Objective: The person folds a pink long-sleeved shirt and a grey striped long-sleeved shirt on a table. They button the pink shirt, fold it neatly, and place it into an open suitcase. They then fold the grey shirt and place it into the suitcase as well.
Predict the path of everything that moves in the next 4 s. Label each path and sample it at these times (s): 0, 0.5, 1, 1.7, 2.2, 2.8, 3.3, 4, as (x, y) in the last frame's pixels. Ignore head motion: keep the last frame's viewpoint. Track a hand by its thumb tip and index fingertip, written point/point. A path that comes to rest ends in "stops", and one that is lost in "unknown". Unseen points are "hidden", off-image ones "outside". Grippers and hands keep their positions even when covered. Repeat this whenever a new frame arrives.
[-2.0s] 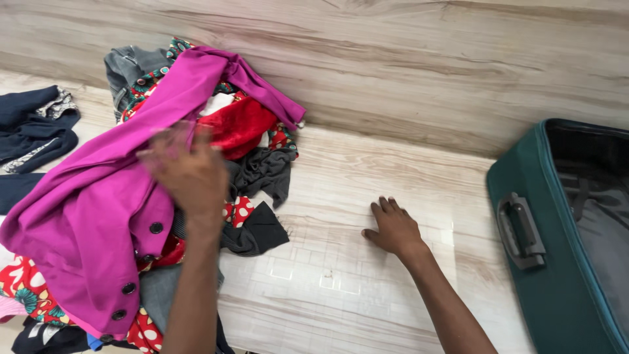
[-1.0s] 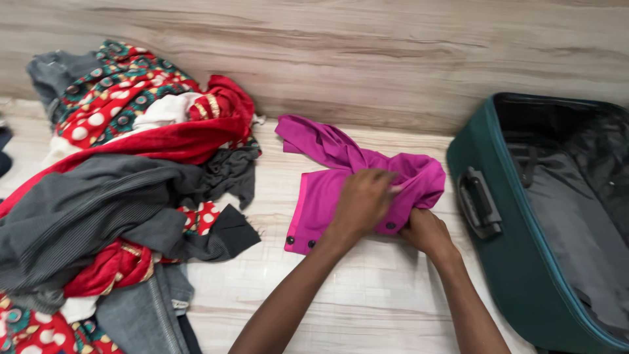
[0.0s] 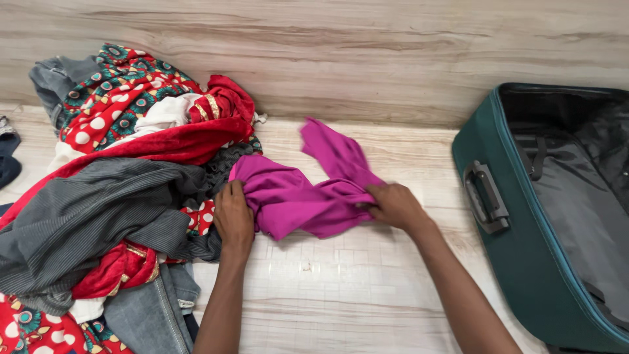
pink buttoned garment: (310, 197) (370, 205) (362, 216) (362, 192) (369, 201) (362, 222) (363, 219) (361, 224)
left hand: (242, 203)/(239, 183) (289, 216)/(266, 175) (263, 205)/(272, 191) (300, 151)/(284, 142) (305, 175)/(303, 160) (278, 164)/(255, 150) (274, 152)/(272, 142) (294, 148)/(284, 117)
right hand: (362, 210)/(364, 189) (454, 163)/(453, 156) (414, 230)/(413, 228) (382, 194)/(383, 181) (368, 269)/(360, 229) (350, 174)/(352, 157) (383, 157)/(379, 147) (325, 178)/(334, 143)

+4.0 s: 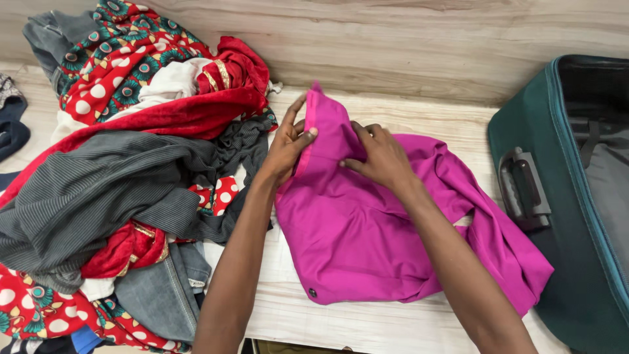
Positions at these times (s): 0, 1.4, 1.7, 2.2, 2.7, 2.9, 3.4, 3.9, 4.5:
pink buttoned garment: (383, 216) (387, 238) (385, 234) (386, 237) stops
left hand: (317, 132)/(306, 96) (290, 171)/(291, 157) (337, 196)/(333, 175) (337, 187)/(333, 175) (338, 190)/(343, 179) (339, 192)/(345, 181) stops
right hand: (347, 165)/(358, 127) (358, 191)/(349, 178) (360, 202)/(352, 183) (363, 202)/(353, 183) (349, 195)/(353, 186) stops

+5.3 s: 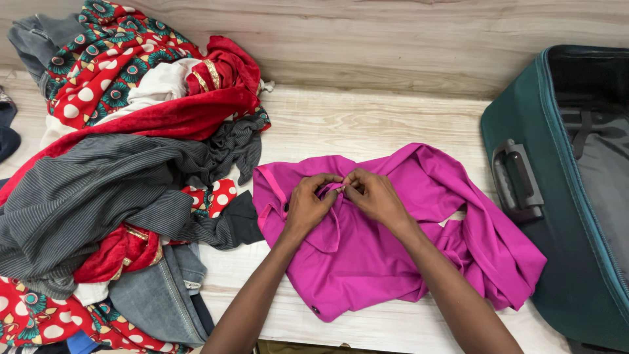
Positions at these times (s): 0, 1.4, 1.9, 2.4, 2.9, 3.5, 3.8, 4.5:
left hand: (337, 190)/(338, 178) (340, 182)/(333, 177) (337, 182)/(334, 178) (347, 194)/(340, 176) (321, 202)/(320, 186) (328, 198)/(320, 185) (330, 193)/(326, 184) (331, 189)/(329, 181)
right hand: (347, 187)/(346, 181) (353, 185)/(347, 179) (349, 191)/(343, 191) (354, 186)/(355, 175) (344, 204)/(338, 197) (349, 195)/(338, 189) (343, 193)/(340, 187) (341, 190)/(338, 180)

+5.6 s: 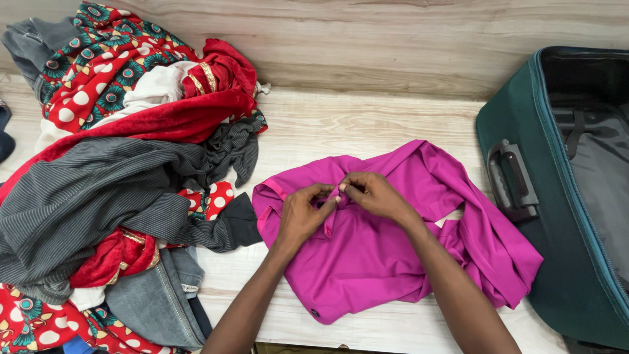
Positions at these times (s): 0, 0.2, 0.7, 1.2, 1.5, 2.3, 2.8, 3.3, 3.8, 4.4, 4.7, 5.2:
left hand: (335, 200)/(332, 187) (335, 197)/(331, 182) (328, 186)/(320, 169) (312, 225)/(307, 201) (318, 214)/(316, 196) (315, 193)/(320, 182) (317, 195)/(321, 183) (323, 192)/(323, 183) (324, 192)/(326, 183) (329, 195)/(327, 185) (339, 203)/(338, 189) (334, 202)/(330, 187)
right hand: (342, 189)/(341, 193) (344, 185)/(342, 190) (348, 196)/(335, 181) (348, 213)/(339, 199) (337, 225)/(331, 214) (327, 196)/(331, 183) (332, 196)/(330, 183) (335, 199)/(335, 191) (341, 199)/(337, 187) (338, 200)/(339, 189) (340, 202)/(345, 196) (345, 189)/(342, 196)

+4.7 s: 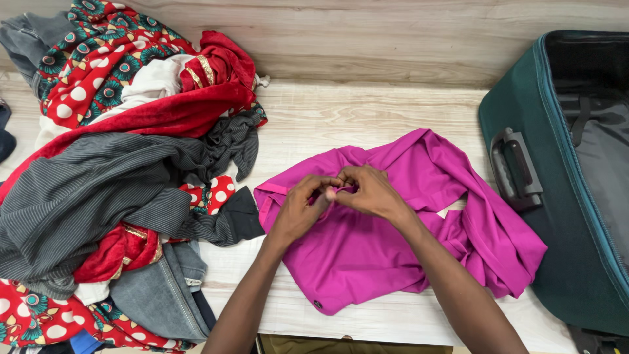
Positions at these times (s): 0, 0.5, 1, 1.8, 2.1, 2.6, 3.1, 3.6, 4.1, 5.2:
left hand: (338, 197)/(337, 182) (334, 196)/(329, 181) (331, 188)/(325, 175) (329, 186)/(314, 160) (316, 187)/(318, 173) (318, 193)/(320, 184) (323, 182)/(322, 174) (323, 188)/(326, 177) (327, 185)/(327, 177) (336, 191)/(333, 178)
right hand: (340, 196)/(344, 189) (344, 183)/(341, 190) (343, 182)/(340, 187) (338, 194)/(332, 174) (343, 191)/(339, 187) (339, 192)/(338, 178) (335, 187)/(340, 179) (336, 186)/(337, 177) (337, 187)/(337, 178) (346, 187)/(340, 179)

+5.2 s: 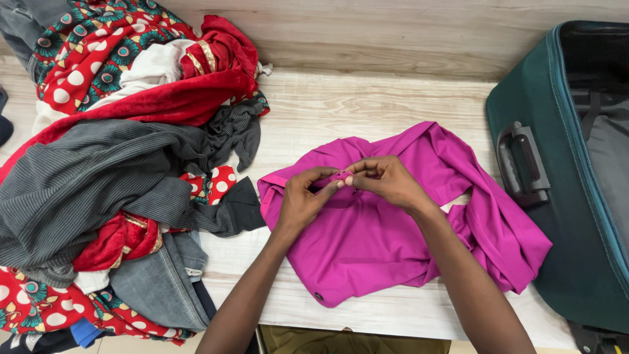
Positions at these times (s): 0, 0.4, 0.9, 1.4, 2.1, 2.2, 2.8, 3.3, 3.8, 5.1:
left hand: (341, 185)/(338, 171) (343, 185)/(338, 172) (333, 173)/(339, 162) (337, 177)/(337, 165) (338, 180)/(336, 165) (339, 180)/(337, 165) (341, 177)/(334, 165) (345, 180)/(337, 161) (347, 181)/(341, 165) (341, 174)/(337, 162)

